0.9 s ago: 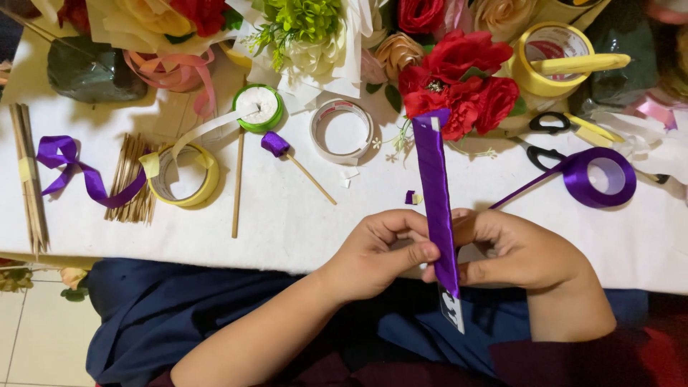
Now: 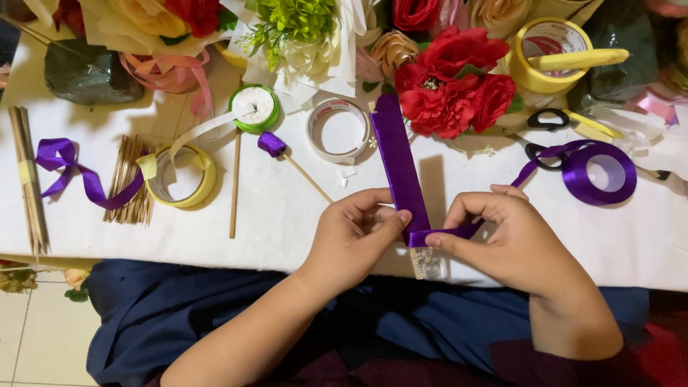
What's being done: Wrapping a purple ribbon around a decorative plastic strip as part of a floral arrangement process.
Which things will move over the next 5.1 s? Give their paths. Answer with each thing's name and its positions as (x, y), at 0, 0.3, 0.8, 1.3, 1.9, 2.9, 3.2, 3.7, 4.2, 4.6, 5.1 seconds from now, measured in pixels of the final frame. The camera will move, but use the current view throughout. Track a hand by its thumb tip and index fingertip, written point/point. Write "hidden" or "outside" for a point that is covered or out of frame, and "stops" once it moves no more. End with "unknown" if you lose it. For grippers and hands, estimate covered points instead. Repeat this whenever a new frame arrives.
purple satin ribbon trailing from roll: (462, 231) (455, 244) (457, 241) (471, 228) (459, 247) (451, 247) (451, 247) (452, 235) (458, 236) (445, 239) (464, 225)
right hand: (428, 241)/(452, 241) (420, 265)/(444, 259) (426, 255)/(444, 249) (437, 235)/(448, 238) (407, 257)/(420, 251) (408, 264)/(423, 235) (396, 248)/(413, 232) (417, 237)/(430, 237) (419, 239)/(438, 238) (405, 247)/(421, 249) (428, 228)/(444, 228)

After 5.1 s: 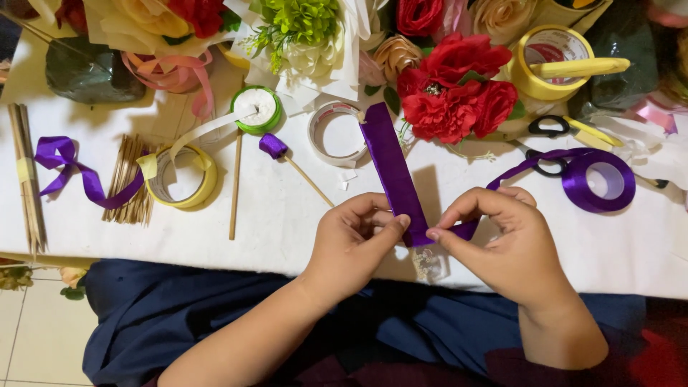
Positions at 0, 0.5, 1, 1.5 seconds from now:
plastic strip covered in purple ribbon: (401, 191) (402, 194) (402, 198) (412, 209)
left hand: (406, 219)/(407, 218) (409, 222)/(410, 214) (409, 233)/(407, 208) (416, 247)/(421, 223)
right hand: (429, 232)/(444, 232) (432, 234)/(437, 240) (443, 237)/(448, 243) (441, 254)/(440, 249)

